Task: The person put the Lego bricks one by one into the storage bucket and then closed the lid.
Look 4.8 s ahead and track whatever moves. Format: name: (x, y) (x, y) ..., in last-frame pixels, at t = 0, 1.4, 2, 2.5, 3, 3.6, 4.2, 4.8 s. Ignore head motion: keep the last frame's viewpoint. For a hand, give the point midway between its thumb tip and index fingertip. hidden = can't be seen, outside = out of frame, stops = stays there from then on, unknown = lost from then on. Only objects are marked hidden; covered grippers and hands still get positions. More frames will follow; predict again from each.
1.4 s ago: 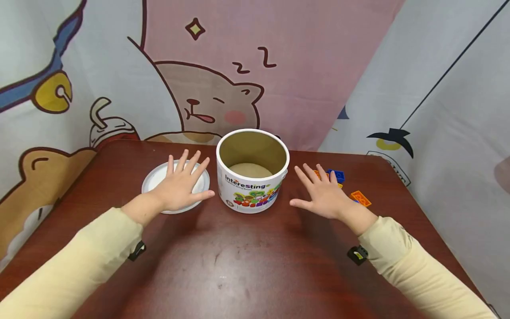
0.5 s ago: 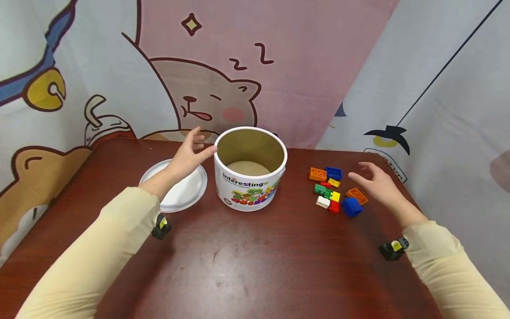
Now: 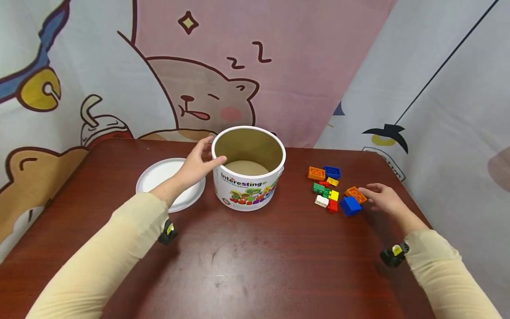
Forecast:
orange Lego brick: (355, 194) (359, 186) (352, 167) (327, 147) (294, 137) (265, 144) (242, 169) (242, 169)
right hand: (370, 187) (376, 185) (366, 163) (340, 143) (306, 132) (278, 138) (298, 135) (354, 168)

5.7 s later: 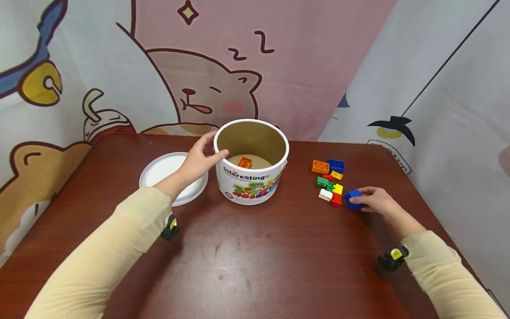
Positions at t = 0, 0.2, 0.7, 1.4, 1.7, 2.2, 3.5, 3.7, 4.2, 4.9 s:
tall blue Lego brick: (354, 199) (354, 198) (358, 184) (346, 159) (333, 147) (301, 134) (251, 167) stops
right hand: (361, 196) (362, 194) (364, 178) (349, 153) (336, 142) (305, 129) (304, 126) (323, 132) (346, 152) (345, 163)

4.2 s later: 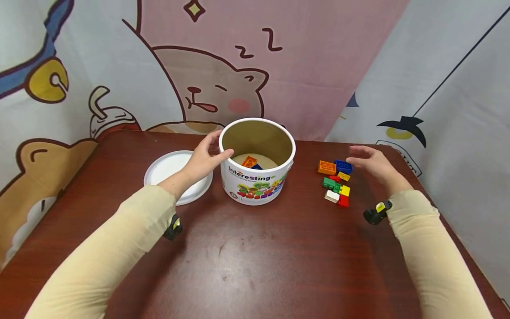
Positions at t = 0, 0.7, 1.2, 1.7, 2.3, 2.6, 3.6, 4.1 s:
blue Lego brick: (343, 167) (343, 166) (345, 167) (350, 161) (348, 148) (340, 144) (276, 141) (262, 158)
right hand: (355, 153) (353, 165) (354, 166) (358, 159) (354, 146) (347, 142) (286, 138) (278, 141)

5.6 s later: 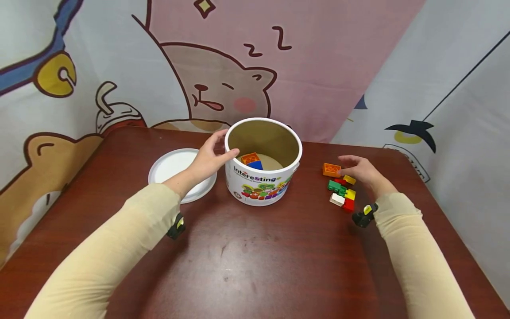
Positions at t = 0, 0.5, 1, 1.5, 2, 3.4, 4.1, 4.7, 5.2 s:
orange Lego brick: (331, 170) (332, 170) (334, 166) (335, 159) (338, 151) (291, 133) hidden hidden hidden
right hand: (344, 166) (341, 170) (341, 166) (341, 159) (345, 150) (300, 131) (296, 133) (346, 146) (359, 170)

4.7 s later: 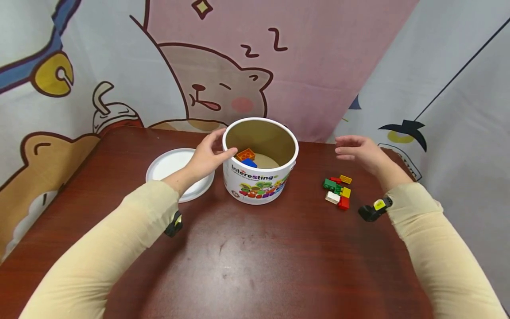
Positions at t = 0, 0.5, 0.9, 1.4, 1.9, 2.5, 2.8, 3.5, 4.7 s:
small dark yellow Lego brick: (345, 179) (345, 179) (345, 179) (344, 178) (350, 170) (349, 155) (346, 147) (321, 128) hidden
right hand: (340, 145) (354, 168) (353, 175) (349, 177) (357, 171) (355, 155) (352, 148) (326, 130) (289, 123)

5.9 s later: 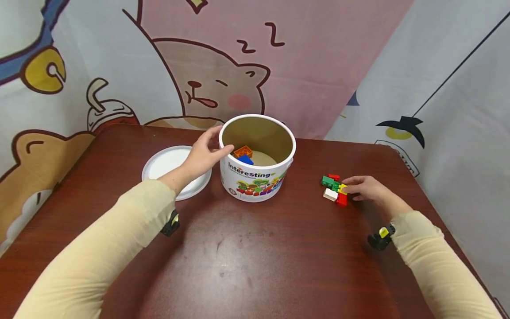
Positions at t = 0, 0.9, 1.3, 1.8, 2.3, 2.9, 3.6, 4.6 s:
bright yellow Lego brick: (343, 189) (345, 184) (345, 173) (341, 157) (328, 138) (302, 133) (271, 148) (256, 154)
right hand: (347, 186) (350, 181) (351, 169) (348, 153) (335, 135) (308, 129) (290, 128) (343, 176)

